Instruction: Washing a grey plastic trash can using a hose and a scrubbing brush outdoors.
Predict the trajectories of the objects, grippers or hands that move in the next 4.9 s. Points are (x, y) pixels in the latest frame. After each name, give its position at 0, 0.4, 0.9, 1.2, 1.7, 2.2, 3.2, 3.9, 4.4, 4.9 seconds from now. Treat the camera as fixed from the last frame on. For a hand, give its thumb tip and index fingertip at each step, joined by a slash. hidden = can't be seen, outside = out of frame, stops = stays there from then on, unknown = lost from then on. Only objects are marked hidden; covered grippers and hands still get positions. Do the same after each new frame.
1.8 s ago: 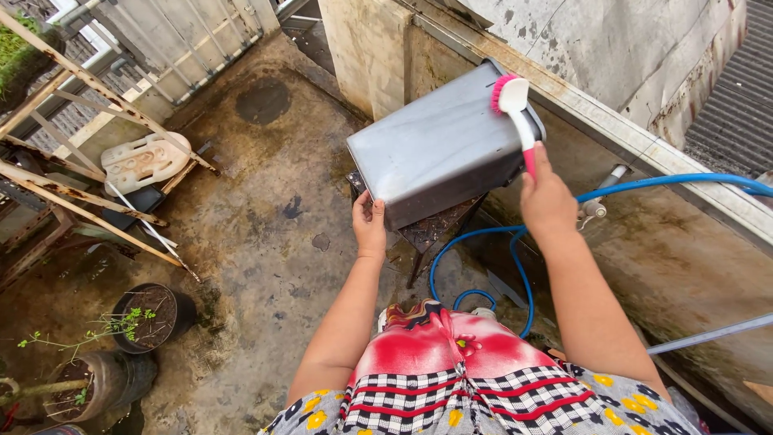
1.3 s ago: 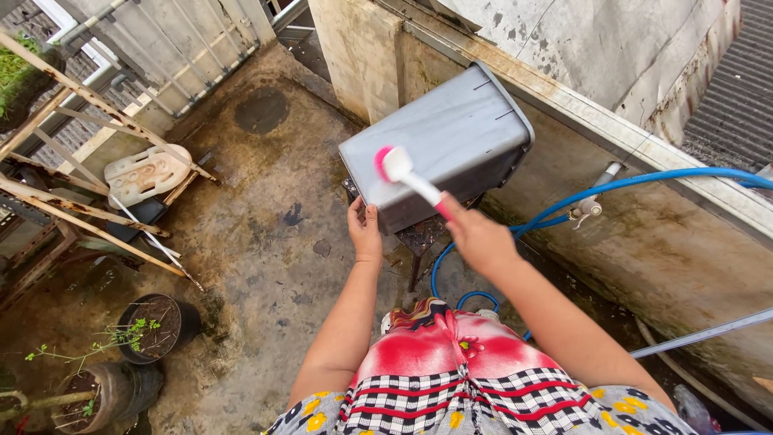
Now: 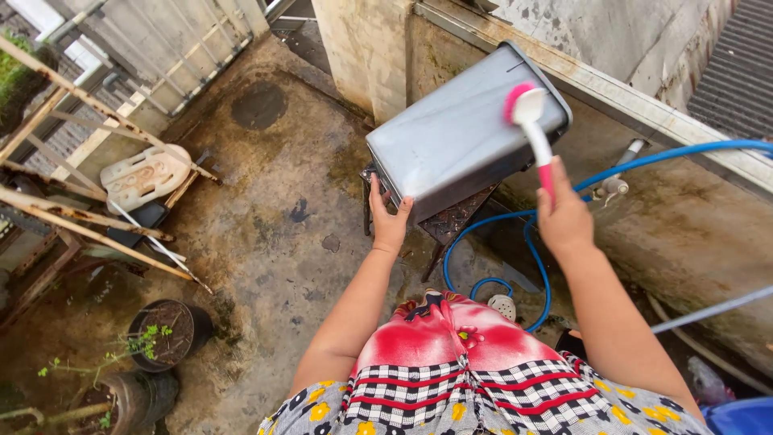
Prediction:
white and pink scrubbing brush: (537, 139) (460, 194) (517, 166) (463, 198) (519, 141) (553, 82) (478, 109) (491, 64) (442, 106) (428, 150)
grey plastic trash can: (466, 133) (457, 131) (462, 132) (464, 124) (456, 117) stops
left hand: (411, 196)/(372, 174) (404, 197)/(375, 174) (404, 193)/(386, 176) (400, 186)/(385, 174) (404, 179)/(386, 169) (404, 180)/(381, 172) (412, 183)/(390, 172) (418, 185)/(383, 172) (420, 186)/(386, 171) (412, 184)/(382, 173)
right hand: (541, 192)/(558, 156) (484, 246)/(486, 214) (526, 219)/(539, 186) (499, 241)/(494, 212) (531, 192)/(542, 155) (564, 139)/(579, 100) (494, 152)/(502, 123) (499, 104)/(507, 77) (468, 140)/(467, 114) (456, 192)/(457, 160)

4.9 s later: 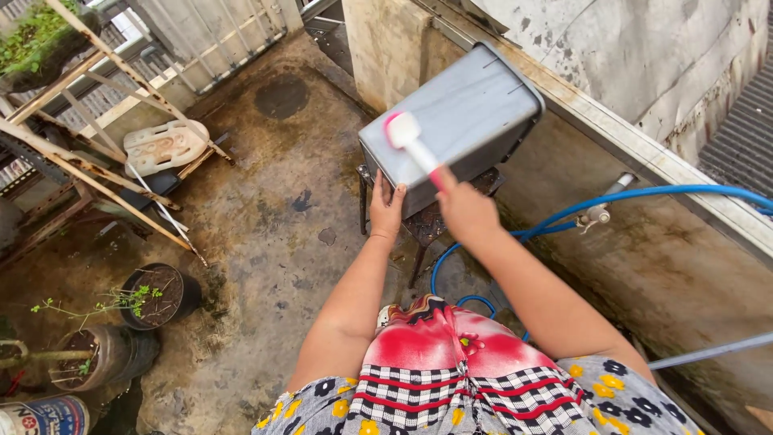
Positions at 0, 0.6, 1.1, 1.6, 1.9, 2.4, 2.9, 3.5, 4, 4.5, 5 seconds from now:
white and pink scrubbing brush: (419, 152) (508, 124) (498, 142) (450, 187) (504, 148) (444, 184) (514, 127) (511, 112) (412, 163) (525, 115) (421, 154)
right hand: (440, 196)/(446, 166) (510, 169)/(526, 140) (510, 187)/(525, 157) (474, 231)/(483, 199) (518, 193)/(531, 163) (467, 232)/(470, 199) (515, 173)/(530, 142) (512, 156)/(527, 127) (436, 203)/(441, 173) (524, 158)/(540, 130) (444, 195)/(446, 164)

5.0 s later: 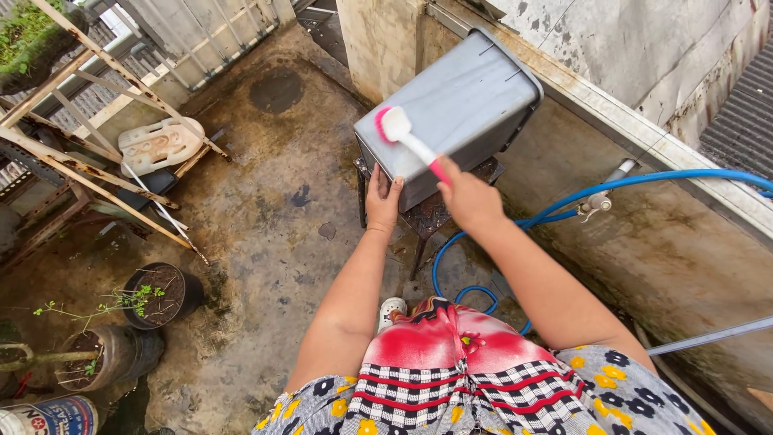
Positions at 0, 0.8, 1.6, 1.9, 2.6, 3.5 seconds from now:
white and pink scrubbing brush: (415, 145) (384, 143) (397, 150) (490, 110) (464, 98) (532, 4)
left hand: (399, 178)/(376, 163) (401, 176)/(372, 159) (399, 179)/(365, 155) (403, 178)/(373, 156) (398, 174)/(371, 161) (416, 189)/(373, 166)
right hand: (439, 186)/(441, 154) (409, 186)/(414, 155) (411, 199)/(421, 165) (491, 158)/(511, 128) (482, 141)/(489, 113) (523, 50)/(536, 42)

